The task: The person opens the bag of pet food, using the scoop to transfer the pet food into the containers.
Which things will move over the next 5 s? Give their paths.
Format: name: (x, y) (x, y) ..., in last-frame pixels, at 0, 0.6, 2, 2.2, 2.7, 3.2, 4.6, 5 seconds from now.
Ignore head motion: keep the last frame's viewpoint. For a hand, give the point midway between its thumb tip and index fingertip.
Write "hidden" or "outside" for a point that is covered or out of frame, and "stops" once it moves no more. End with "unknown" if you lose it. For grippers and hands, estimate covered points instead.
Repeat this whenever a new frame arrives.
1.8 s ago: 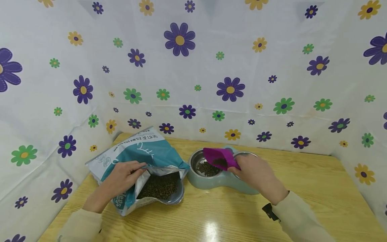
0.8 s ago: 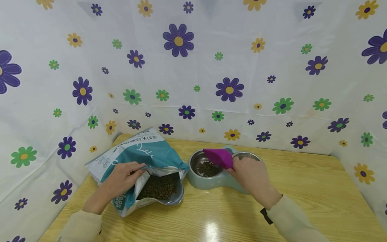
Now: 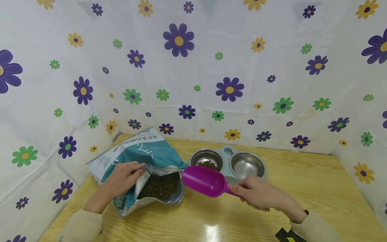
magenta plastic scoop: (207, 182) (188, 197) (176, 195) (173, 193) (172, 192) (177, 196) (220, 161) (221, 159)
right hand: (228, 190) (205, 205) (193, 197) (191, 197) (193, 203) (198, 209) (235, 173) (230, 171)

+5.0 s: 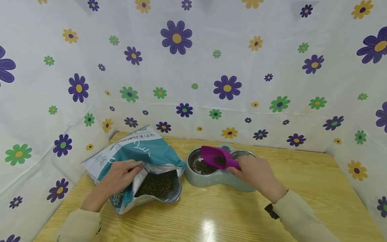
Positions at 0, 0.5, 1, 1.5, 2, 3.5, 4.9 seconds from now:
magenta plastic scoop: (218, 157) (219, 155) (219, 154) (221, 152) (217, 154) (172, 189) (173, 190)
right hand: (227, 169) (226, 168) (228, 166) (229, 168) (228, 171) (180, 191) (183, 197)

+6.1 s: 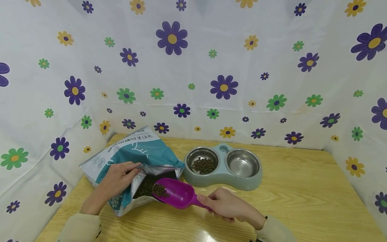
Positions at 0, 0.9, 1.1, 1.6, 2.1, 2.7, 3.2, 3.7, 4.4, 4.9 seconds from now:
magenta plastic scoop: (177, 194) (185, 185) (194, 176) (213, 159) (217, 160) (217, 157) (215, 154) (216, 151) (215, 152) (215, 158)
right hand: (198, 201) (211, 195) (219, 190) (233, 179) (235, 175) (233, 165) (225, 163) (226, 161) (224, 163) (232, 169)

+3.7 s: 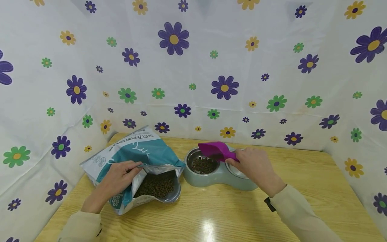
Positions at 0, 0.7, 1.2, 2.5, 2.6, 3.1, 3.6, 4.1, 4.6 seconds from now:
magenta plastic scoop: (216, 151) (216, 152) (215, 158) (183, 193) (183, 193) (176, 192) (170, 191) (168, 190) (174, 193)
right hand: (226, 161) (225, 162) (232, 169) (199, 194) (198, 193) (192, 192) (187, 192) (188, 196) (197, 200)

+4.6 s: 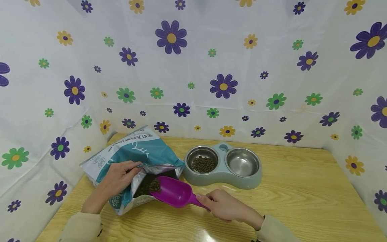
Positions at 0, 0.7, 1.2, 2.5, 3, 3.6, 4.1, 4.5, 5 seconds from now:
magenta plastic scoop: (174, 192) (183, 185) (205, 169) (216, 156) (217, 154) (215, 153) (213, 158) (199, 179) (186, 188)
right hand: (196, 200) (208, 196) (222, 185) (227, 164) (224, 163) (221, 163) (228, 170) (223, 187) (208, 192)

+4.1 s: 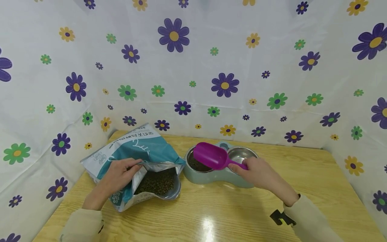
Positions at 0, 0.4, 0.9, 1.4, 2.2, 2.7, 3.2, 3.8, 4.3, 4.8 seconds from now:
magenta plastic scoop: (213, 157) (200, 177) (187, 186) (180, 190) (169, 188) (169, 188) (172, 189) (173, 192) (176, 193) (202, 179)
right hand: (229, 169) (223, 186) (208, 190) (197, 192) (187, 187) (189, 192) (193, 198) (195, 204) (200, 202) (224, 189)

